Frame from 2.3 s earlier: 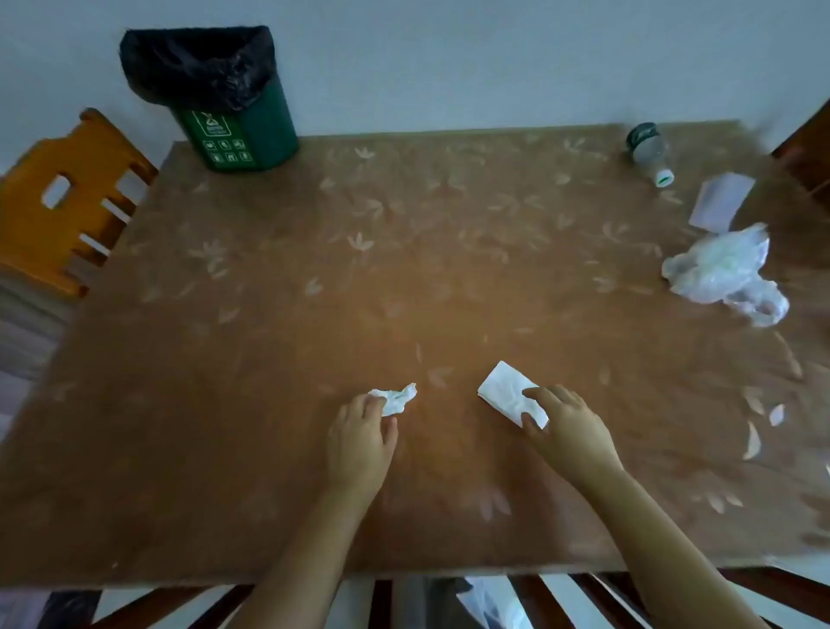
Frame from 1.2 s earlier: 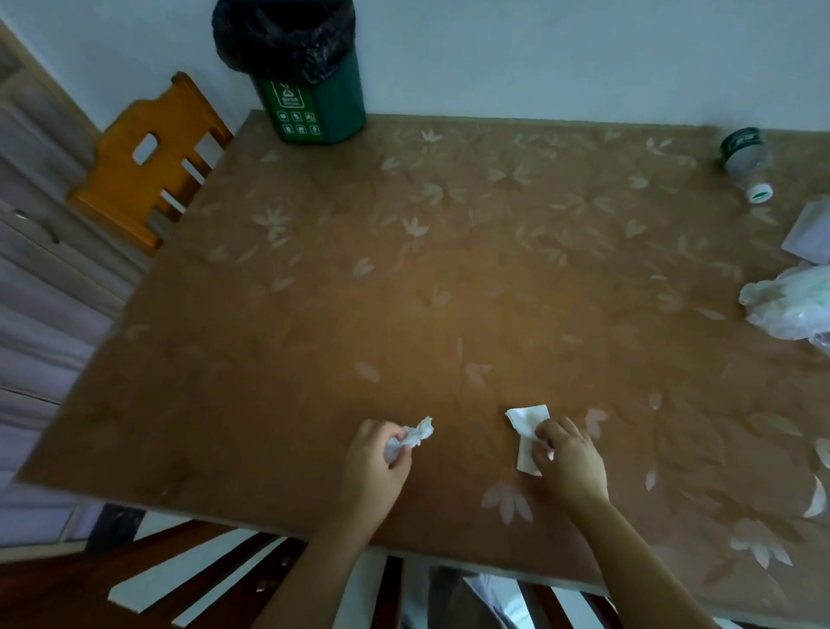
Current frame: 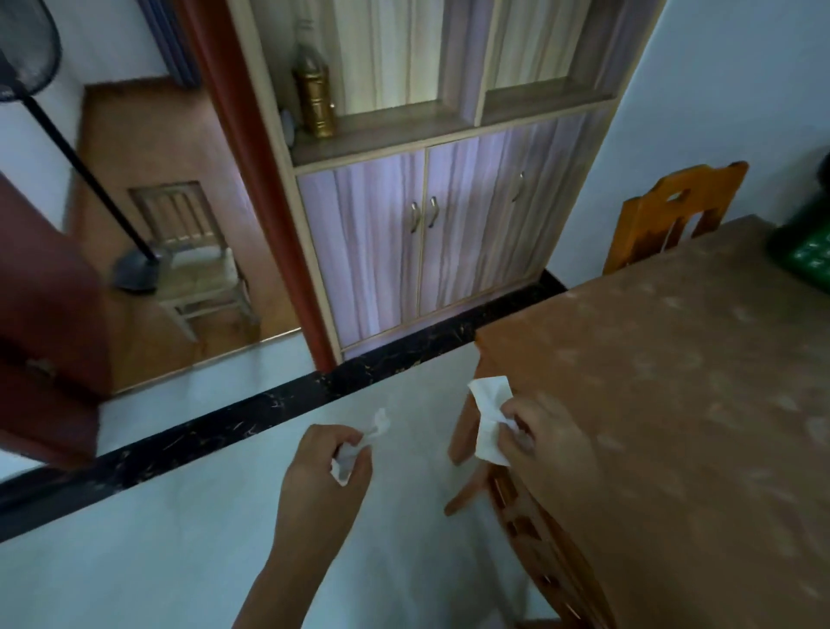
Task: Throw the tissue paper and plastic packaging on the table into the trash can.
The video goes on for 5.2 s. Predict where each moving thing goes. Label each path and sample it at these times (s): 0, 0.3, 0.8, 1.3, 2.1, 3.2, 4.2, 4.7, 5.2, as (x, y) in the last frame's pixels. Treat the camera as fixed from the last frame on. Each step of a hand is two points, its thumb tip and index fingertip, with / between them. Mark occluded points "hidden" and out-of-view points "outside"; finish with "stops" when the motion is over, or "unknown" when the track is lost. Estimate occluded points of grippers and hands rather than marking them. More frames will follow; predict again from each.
small crumpled white tissue: (359, 445) (290, 403) (368, 214) (474, 165) (661, 125) (825, 115) hidden hidden hidden
folded white tissue: (492, 416) (397, 365) (426, 226) (518, 205) (699, 170) outside hidden hidden hidden
left hand: (365, 448)/(361, 444) (302, 407)/(291, 406) (368, 220)/(366, 213) (468, 170)/(468, 164) (656, 129)/(658, 123) (818, 121)/(822, 112) (821, 169)/outside (683, 203)/(694, 211) (474, 232)/(475, 232)
right hand: (504, 430)/(504, 425) (405, 369)/(409, 365) (435, 232)/(436, 227) (520, 210)/(522, 208) (695, 177)/(703, 170) outside (788, 204)/(812, 207) (637, 225)/(647, 231) (418, 235)/(406, 237)

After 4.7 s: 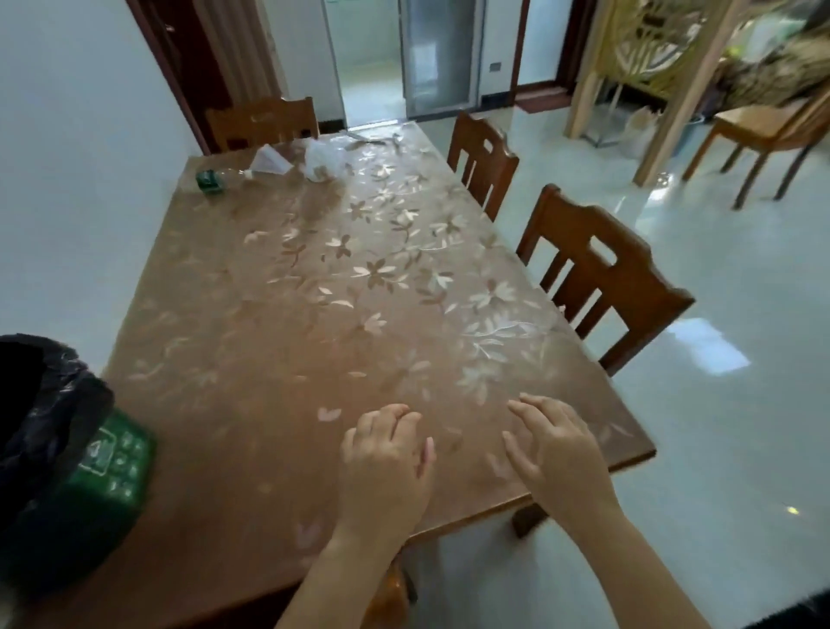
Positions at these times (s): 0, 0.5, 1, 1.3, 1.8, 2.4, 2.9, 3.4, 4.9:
left hand: (427, 447)/(420, 428) (809, 444)/(815, 418) outside outside outside/(825, 145) (656, 114)/(650, 108) (574, 95)/(568, 89) (515, 70)/(510, 67) (400, 111)/(395, 110)
right hand: (507, 440)/(512, 409) outside outside outside outside (686, 107)/(681, 98) (597, 80)/(593, 75) (524, 56)/(519, 52) (376, 135)/(365, 138)

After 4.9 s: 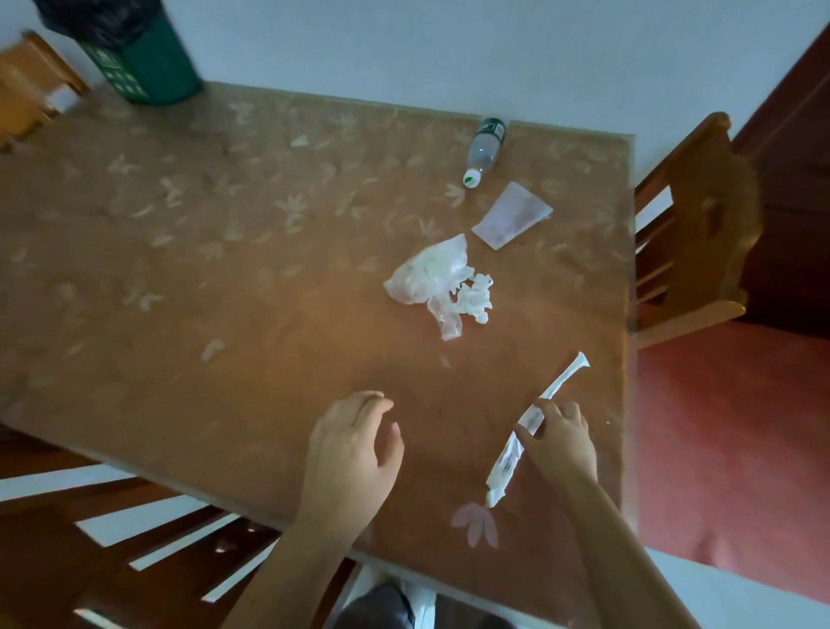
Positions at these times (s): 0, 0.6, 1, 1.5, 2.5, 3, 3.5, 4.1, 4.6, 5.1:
thin translucent plastic bag: (431, 275) (431, 275) (431, 275) (444, 268) (419, 318) (267, 427) outside outside outside outside
long narrow white wrapper: (529, 424) (515, 424) (533, 361) (525, 267) (511, 290) (371, 369) outside outside outside outside
left hand: (389, 433)/(390, 413) (393, 426)/(393, 406) (407, 370)/(407, 352) (447, 259)/(432, 243) (397, 287)/(404, 283) (200, 432)/(196, 442) unknown
right hand: (518, 424)/(533, 400) (513, 420)/(507, 405) (525, 349)/(526, 344) (521, 256)/(521, 252) (506, 285)/(500, 272) (355, 361)/(343, 338) outside outside outside outside

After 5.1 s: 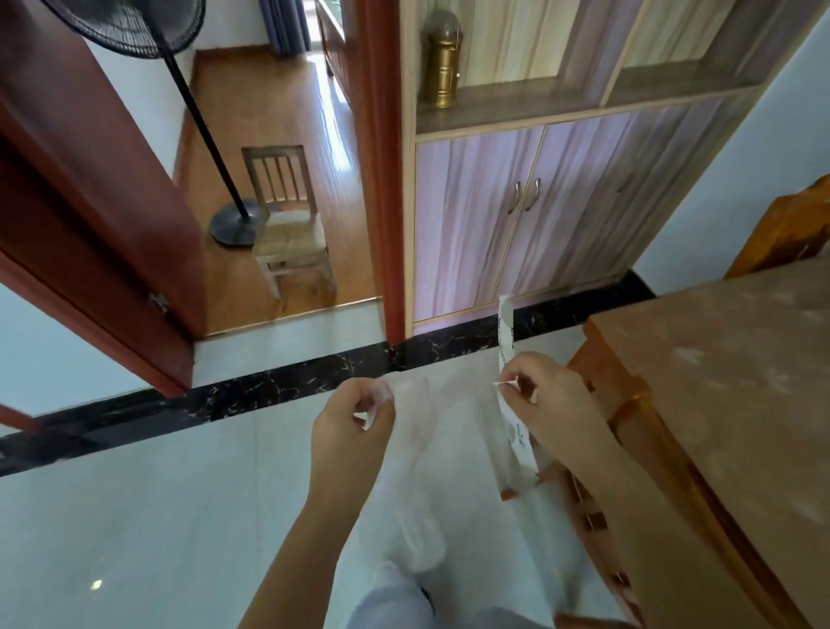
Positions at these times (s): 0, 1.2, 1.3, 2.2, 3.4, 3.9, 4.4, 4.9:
thin translucent plastic bag: (406, 447) (613, 138) (632, 128) outside outside outside outside hidden
long narrow white wrapper: (508, 385) (667, 168) (686, 154) outside outside outside outside hidden
left hand: (385, 390)/(391, 398) (620, 117)/(619, 116) (640, 109)/(641, 107) outside outside outside outside outside
right hand: (500, 381)/(502, 383) (666, 152)/(668, 141) (685, 136)/(686, 130) outside outside outside outside (769, 229)/(774, 234)

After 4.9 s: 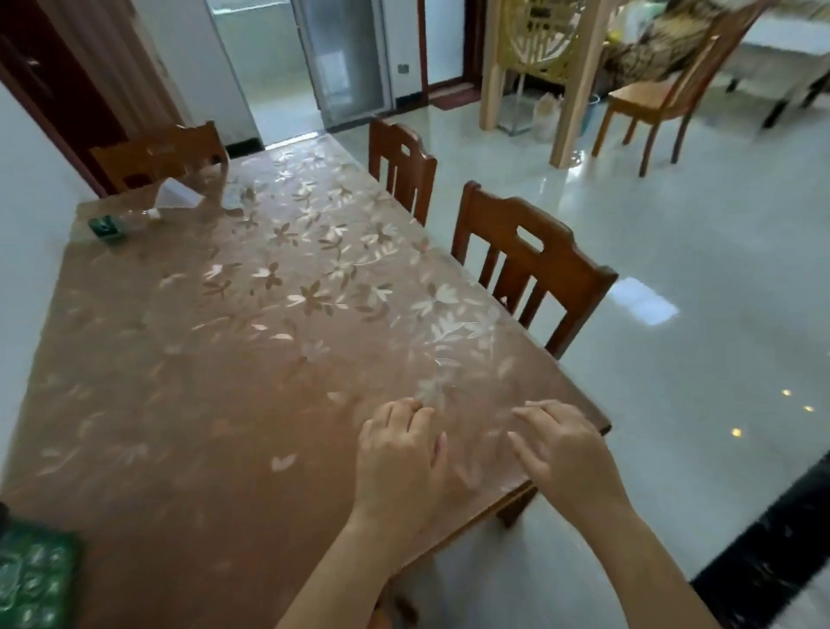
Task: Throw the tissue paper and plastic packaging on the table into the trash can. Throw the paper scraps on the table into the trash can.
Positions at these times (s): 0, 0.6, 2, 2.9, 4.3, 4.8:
left hand: (440, 438)/(431, 425) (780, 413)/(778, 394) (636, 119)/(630, 115) (448, 82)/(443, 80) (282, 84)/(277, 86) (243, 85)/(240, 86)
right hand: (513, 442)/(517, 417) outside (667, 109)/(663, 105) (466, 74)/(462, 74) (283, 76)/(276, 78) (228, 77)/(220, 79)

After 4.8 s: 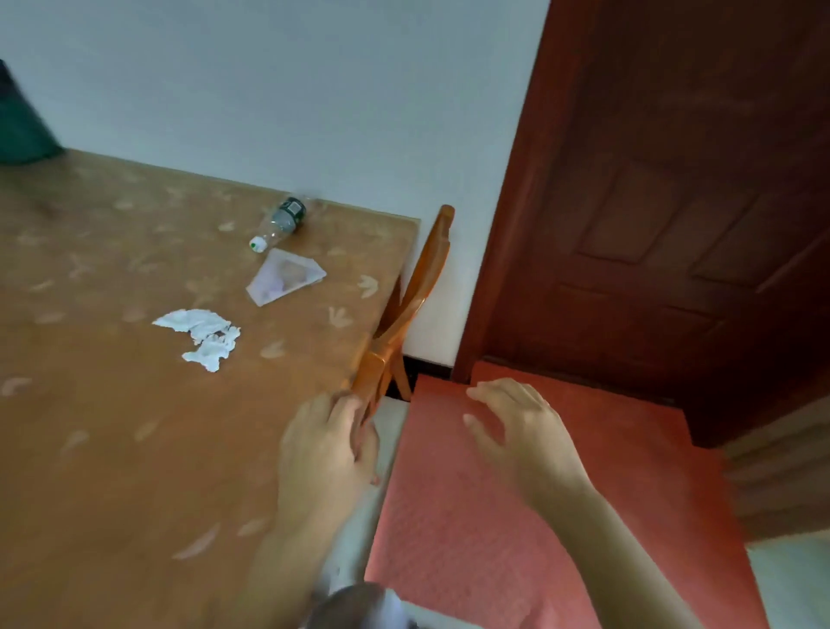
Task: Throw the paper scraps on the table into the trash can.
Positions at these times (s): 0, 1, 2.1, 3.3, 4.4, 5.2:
ragged crumpled white paper scrap: (213, 348) (213, 348) (169, 389) (242, 525) hidden hidden
elongated torn white paper scrap: (192, 322) (192, 322) (193, 329) (241, 449) outside outside
left hand: (362, 426)/(359, 413) (219, 356)/(200, 351) (175, 403)/(166, 395) (259, 540)/(260, 531) unknown
right hand: (469, 415)/(467, 389) (268, 308)/(263, 303) (202, 337)/(196, 332) (249, 441)/(245, 448) outside outside

